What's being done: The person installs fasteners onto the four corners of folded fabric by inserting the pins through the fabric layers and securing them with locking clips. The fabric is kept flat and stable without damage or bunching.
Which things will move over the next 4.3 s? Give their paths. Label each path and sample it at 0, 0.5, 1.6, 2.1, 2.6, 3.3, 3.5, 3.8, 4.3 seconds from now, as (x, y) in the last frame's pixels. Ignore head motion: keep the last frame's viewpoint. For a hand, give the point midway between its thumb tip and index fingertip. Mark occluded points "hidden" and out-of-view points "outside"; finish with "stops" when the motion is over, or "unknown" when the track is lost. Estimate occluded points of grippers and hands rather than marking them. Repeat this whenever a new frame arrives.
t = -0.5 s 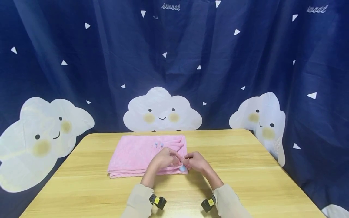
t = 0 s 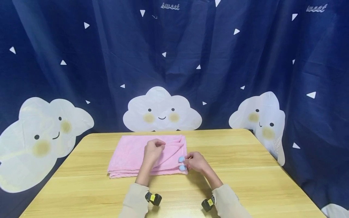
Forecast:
light blue fastener: (161, 145) (161, 146) (157, 144) (157, 144) (156, 145) (156, 147) (157, 146) (162, 149) (179, 154)
left hand: (164, 146) (157, 148) (172, 162) (174, 160) (162, 146) (152, 148) (155, 151) (161, 153) (174, 156)

